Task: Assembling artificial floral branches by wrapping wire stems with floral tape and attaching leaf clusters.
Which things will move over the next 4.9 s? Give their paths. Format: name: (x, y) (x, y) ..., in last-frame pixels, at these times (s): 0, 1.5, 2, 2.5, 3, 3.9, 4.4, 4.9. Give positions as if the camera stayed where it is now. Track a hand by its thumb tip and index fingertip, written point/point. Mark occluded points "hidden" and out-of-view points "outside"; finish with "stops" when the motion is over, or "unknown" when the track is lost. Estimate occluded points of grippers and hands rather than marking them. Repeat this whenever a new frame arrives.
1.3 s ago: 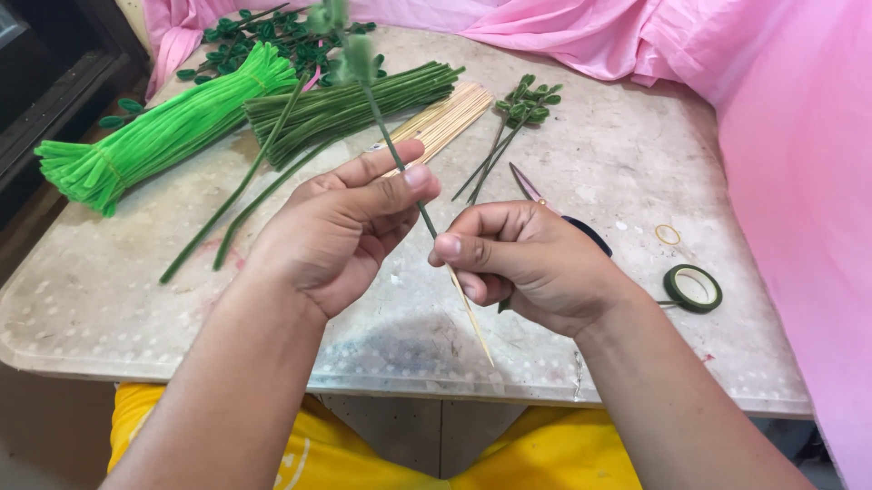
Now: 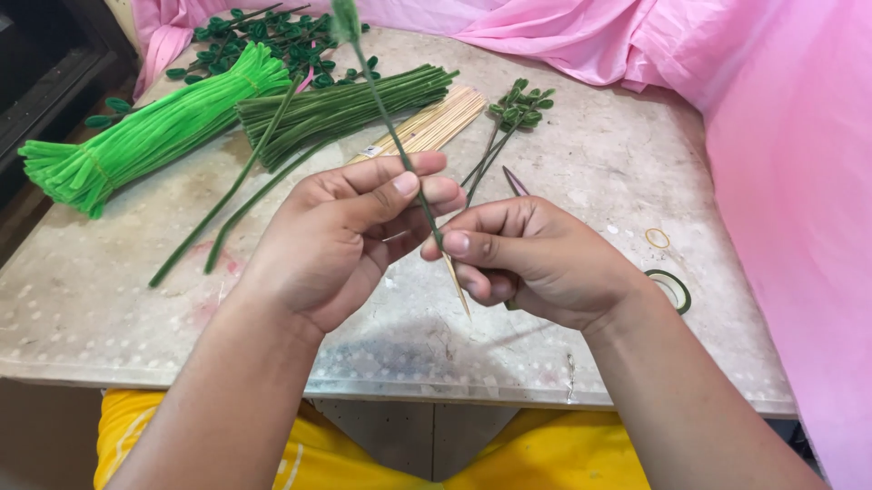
leafy stem on wooden skewer: (392, 136) (368, 106) (359, 115) (367, 118) (346, 124) (264, 149) (283, 130) (329, 115)
left hand: (416, 183)/(439, 166) (403, 178)/(407, 120) (438, 209)/(432, 183) (412, 203)/(406, 110) (435, 232)/(432, 203) (429, 247)/(423, 230) (427, 239)/(429, 211) (437, 242)/(433, 224)
right hand: (450, 242)/(425, 256) (458, 241)/(431, 267) (443, 261)/(473, 267) (462, 254)/(444, 285) (438, 270)/(447, 284) (437, 251)/(449, 278) (457, 254)/(448, 266) (447, 255)/(441, 265)

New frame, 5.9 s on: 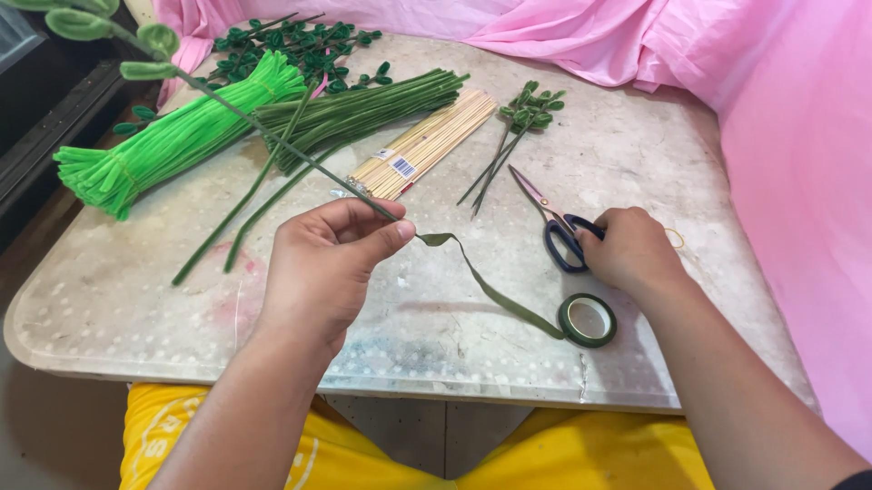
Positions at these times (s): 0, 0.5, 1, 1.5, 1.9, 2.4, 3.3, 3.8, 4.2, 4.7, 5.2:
leafy stem on wooden skewer: (251, 122) (244, 128) (229, 133) (232, 143) (239, 144) (228, 140) (426, 122) (512, 149) (524, 146) (512, 142) hidden
dark-handled scissors: (552, 212) (556, 214) (567, 302) (496, 314) (497, 321) (491, 312) (556, 285) (587, 284) (589, 277) (578, 274) (574, 277)
left hand: (412, 228)/(404, 217) (405, 225)/(394, 221) (398, 210)/(387, 202) (414, 221)/(403, 213) (422, 227)/(414, 219) (412, 227)/(402, 218) (416, 264)/(426, 257) (463, 211)/(474, 202) (481, 208)/(482, 189) (475, 225)/(468, 205) (481, 221)/(468, 215)
right hand: (581, 234)/(592, 252) (561, 245)/(589, 253) (589, 316)/(584, 392) (500, 319)/(527, 393) (492, 329)/(532, 398) (480, 323)/(520, 394) (569, 314)/(586, 312) (593, 315)/(611, 314) (593, 307)/(615, 309) (588, 305)/(603, 307) (581, 307)/(598, 310)

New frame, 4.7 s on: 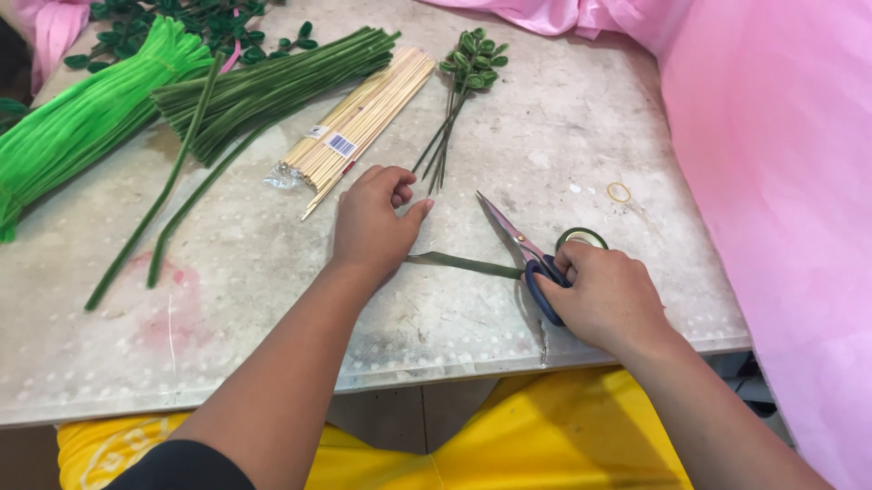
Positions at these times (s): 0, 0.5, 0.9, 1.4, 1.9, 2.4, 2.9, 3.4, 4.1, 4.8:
dark-handled scissors: (530, 250) (526, 254) (527, 245) (526, 242) (526, 241) (522, 241) (519, 242) (528, 197) (527, 189) (527, 181)
small bunch of green pipe cleaners: (180, 180) (180, 180) (180, 180) (180, 180) (180, 180) (180, 180) (180, 184) (103, 233) (355, 235) (414, 243)
left hand: (423, 207)/(414, 186) (428, 202)/(415, 197) (424, 181)/(415, 181) (433, 173)/(432, 158) (423, 181)/(428, 166) (416, 166)/(415, 164) (204, 194)/(171, 183) (96, 248)/(88, 245) (351, 237)/(383, 261) (408, 270)/(435, 304)
right hand: (542, 280)/(557, 279) (536, 283)/(552, 283) (536, 271)/(553, 276) (535, 266)/(552, 272) (537, 267)/(552, 272) (531, 266)/(549, 273) (523, 263)/(547, 283) (519, 218)/(540, 238) (461, 116)/(431, 143) (421, 143)/(382, 167)

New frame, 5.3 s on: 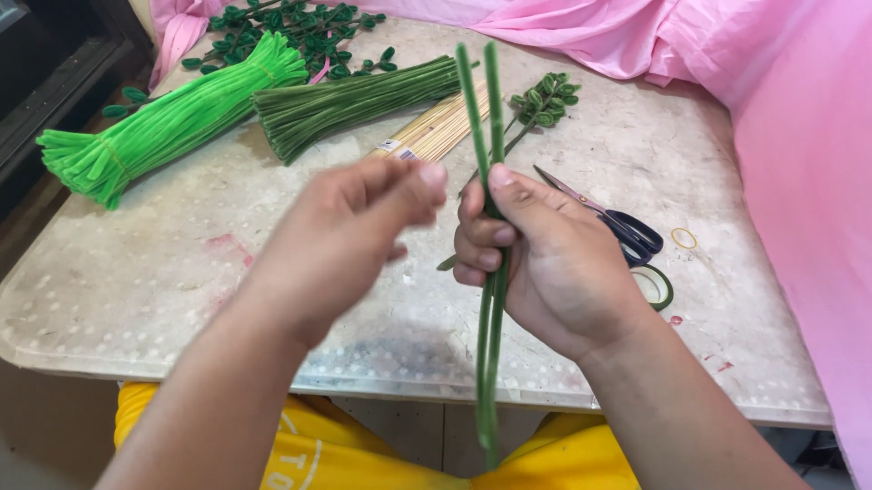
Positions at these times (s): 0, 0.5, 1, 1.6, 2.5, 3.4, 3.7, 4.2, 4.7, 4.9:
small bunch of green pipe cleaners: (496, 252) (526, 292) (535, 286) (535, 296) (537, 308) (545, 274) (516, 238) (526, 244) (515, 254) (514, 266)
single green pipe cleaner: hidden hidden hidden hidden (335, 94) (353, 118) stops
left hand: (443, 172)/(449, 177) (357, 99)/(349, 91) (341, 100)/(351, 102) (325, 97)/(323, 86) (317, 96)/(315, 98) (376, 93)/(408, 102) (495, 236)/(510, 288) (496, 205)/(469, 198) (473, 106)/(509, 133) (476, 91)/(457, 51)
right hand: (493, 170)/(474, 211) (511, 224)/(498, 256) (521, 221)/(507, 250) (516, 232)/(504, 265) (515, 241)/(501, 275) (541, 192)/(522, 225) (537, 156)/(516, 166) (519, 170)/(487, 188) (500, 198)/(452, 226) (496, 203)/(451, 239)

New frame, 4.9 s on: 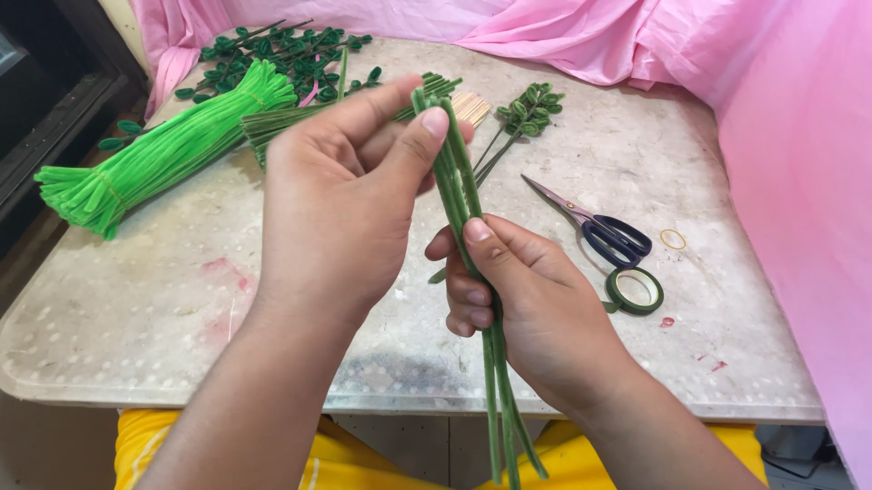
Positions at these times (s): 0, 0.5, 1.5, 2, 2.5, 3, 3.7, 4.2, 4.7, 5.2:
small bunch of green pipe cleaners: (485, 283) (482, 286) (485, 287) (482, 288) (483, 293) (482, 304) (489, 317) (489, 321) (471, 326) (465, 331)
left hand: (442, 119)/(426, 80) (442, 119)/(443, 85) (456, 146)/(482, 154) (465, 145)/(484, 163) (467, 135)/(459, 77) (476, 148)/(478, 113) (472, 182)/(508, 196) (466, 173)/(499, 194) (467, 178)/(482, 232) (501, 185)/(518, 225)
right hand: (472, 221)/(432, 257) (468, 225)/(421, 258) (472, 219)/(440, 263) (469, 227)/(427, 269) (469, 235)/(425, 272) (466, 227)/(431, 257) (474, 229)/(453, 274) (466, 245)/(467, 290) (459, 259)/(444, 309) (509, 182)/(505, 161)

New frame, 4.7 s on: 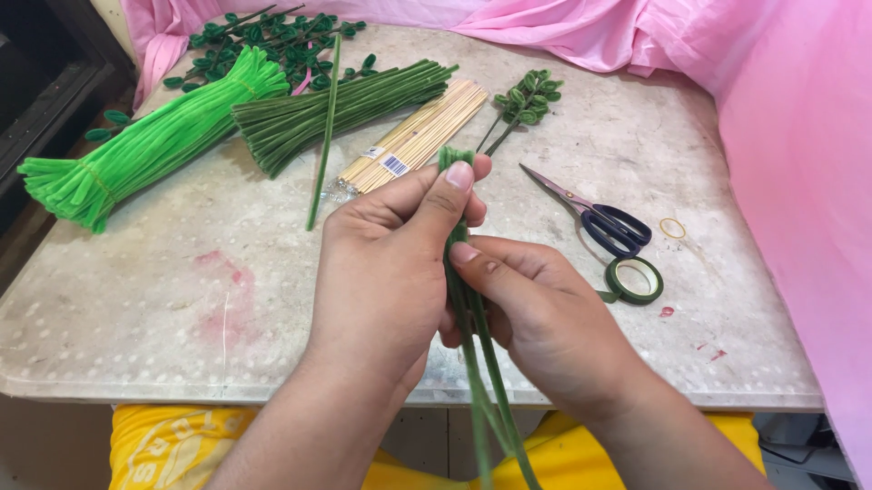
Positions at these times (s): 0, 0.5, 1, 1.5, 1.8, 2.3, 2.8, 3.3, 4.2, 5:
small bunch of green pipe cleaners: (470, 318) (464, 324) (438, 357) (460, 337) (462, 339) (457, 335) (432, 374) (459, 297) (499, 318) (488, 294)
left hand: (465, 167)/(481, 222) (501, 174)/(518, 215) (508, 216)/(525, 256) (510, 196)/(523, 245) (505, 203)/(509, 251) (491, 202)/(493, 255) (467, 244)/(471, 296) (456, 301)/(482, 333) (492, 194)/(504, 206) (434, 166)/(451, 170)
right hand: (458, 251)/(442, 301) (509, 170)/(505, 149) (508, 197)/(506, 214) (518, 184)/(509, 152) (507, 199)/(479, 174) (494, 201)/(468, 171) (471, 234)/(470, 238) (509, 169)/(503, 165) (470, 185)/(467, 190) (447, 209)/(445, 224)

